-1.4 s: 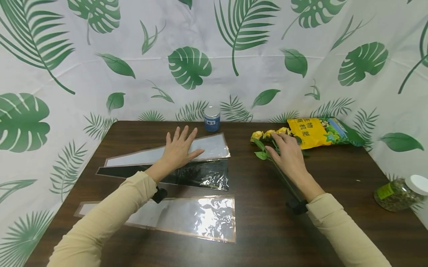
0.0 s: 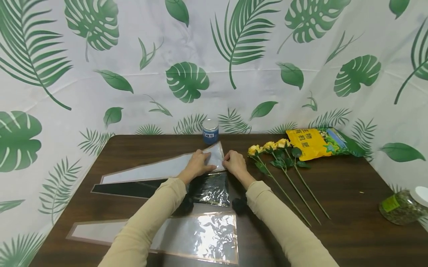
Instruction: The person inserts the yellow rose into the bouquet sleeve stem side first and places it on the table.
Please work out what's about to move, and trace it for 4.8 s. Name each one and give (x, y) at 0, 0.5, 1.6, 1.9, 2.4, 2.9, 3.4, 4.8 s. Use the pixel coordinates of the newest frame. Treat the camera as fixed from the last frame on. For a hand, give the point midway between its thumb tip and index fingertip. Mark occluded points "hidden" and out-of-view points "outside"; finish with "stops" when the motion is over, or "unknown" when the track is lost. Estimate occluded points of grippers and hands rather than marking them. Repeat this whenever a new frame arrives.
white bouquet sleeve: (170, 167) (171, 166) (174, 167) (175, 167) (173, 172) (178, 174) (175, 175) (179, 171)
yellow rose: (270, 174) (270, 174) (270, 174) (270, 174) (270, 174) (274, 177) (265, 173) (260, 142)
left hand: (215, 161) (215, 156) (213, 154) (212, 152) (211, 151) (214, 153) (213, 154) (216, 155)
right hand: (226, 161) (223, 158) (226, 157) (228, 158) (238, 157) (276, 171) (265, 170) (266, 139)

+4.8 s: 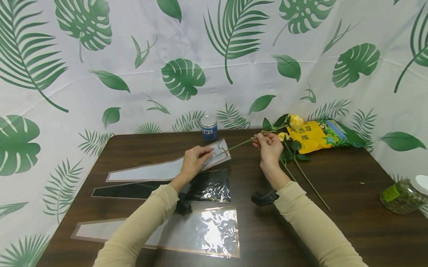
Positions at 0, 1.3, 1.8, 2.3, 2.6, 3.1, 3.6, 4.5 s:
yellow rose: (258, 137) (242, 145) (236, 149) (228, 151) (223, 153) (228, 152) (229, 151) (234, 150)
right hand: (264, 133) (249, 138) (250, 141) (245, 141) (240, 144) (244, 142) (243, 142) (249, 141)

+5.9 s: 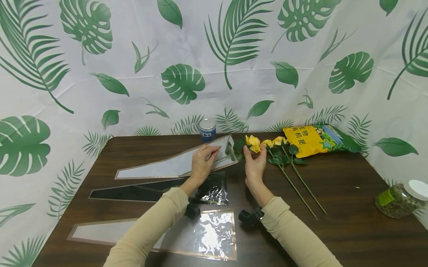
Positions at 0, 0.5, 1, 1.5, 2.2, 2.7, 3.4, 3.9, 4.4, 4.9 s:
white bouquet sleeve: (177, 164) (178, 164) (179, 162) (180, 162) (180, 161) (175, 160) (172, 162) (172, 163) (169, 166) (168, 166)
yellow rose: (221, 158) (214, 159) (204, 160) (198, 162) (189, 163) (184, 163) (182, 164) (182, 164) stops
left hand: (222, 149) (222, 148) (223, 147) (224, 145) (222, 145) (216, 146) (215, 146) (214, 146) (209, 148) (200, 158)
right hand: (252, 145) (245, 146) (242, 148) (235, 151) (233, 153) (228, 158) stops

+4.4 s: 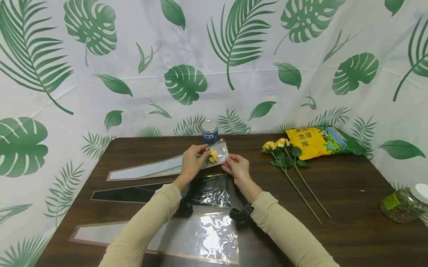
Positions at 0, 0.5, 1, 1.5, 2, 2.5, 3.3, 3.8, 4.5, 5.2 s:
black bouquet sleeve: (155, 191) (155, 191) (155, 191) (155, 191) (155, 191) (170, 191) (164, 193) (173, 191) (176, 195) (175, 197)
left hand: (211, 148) (202, 158) (200, 160) (199, 157) (211, 188) (212, 185) (214, 177) (221, 179) (219, 175) (220, 175)
right hand: (227, 157) (228, 156) (231, 163) (237, 168) (234, 190) (229, 192) (224, 183) (228, 181) (243, 171) (280, 177)

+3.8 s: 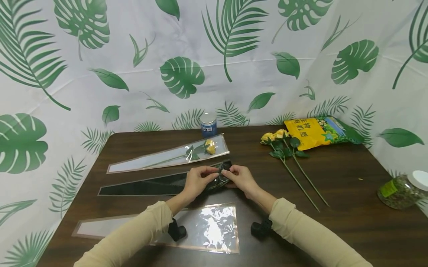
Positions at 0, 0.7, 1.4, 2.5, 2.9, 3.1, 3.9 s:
black bouquet sleeve: (169, 184) (168, 189) (169, 189) (173, 186) (176, 185) (177, 185) (181, 183)
yellow rose: (285, 164) (285, 164) (279, 169) (266, 140) (247, 151) (243, 153) (238, 161)
left hand: (220, 172) (218, 168) (219, 168) (222, 166) (224, 163) (224, 164) (227, 162)
right hand: (227, 174) (242, 164) (279, 169) (269, 137) (249, 147) (248, 146) (246, 152)

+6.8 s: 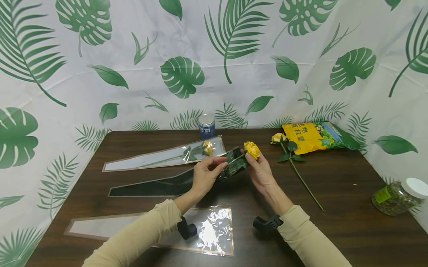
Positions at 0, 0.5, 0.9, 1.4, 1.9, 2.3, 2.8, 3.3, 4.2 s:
black bouquet sleeve: (179, 184) (177, 185) (177, 185) (177, 182) (177, 176) (167, 180) (166, 178) (171, 178) (171, 178)
frosted clear bouquet sleeve: (170, 237) (170, 237) (170, 237) (170, 237) (170, 237) (170, 237) (170, 237) (170, 237) (149, 222)
yellow rose: (223, 168) (214, 172) (208, 173) (198, 175) (194, 173) (185, 176) stops
left hand: (228, 161) (228, 160) (228, 159) (229, 158) (222, 160) (207, 171) (203, 176) (210, 213) (213, 213)
right hand: (248, 150) (242, 155) (244, 155) (234, 165) (237, 168) (236, 171) (235, 186) (239, 207) (235, 223)

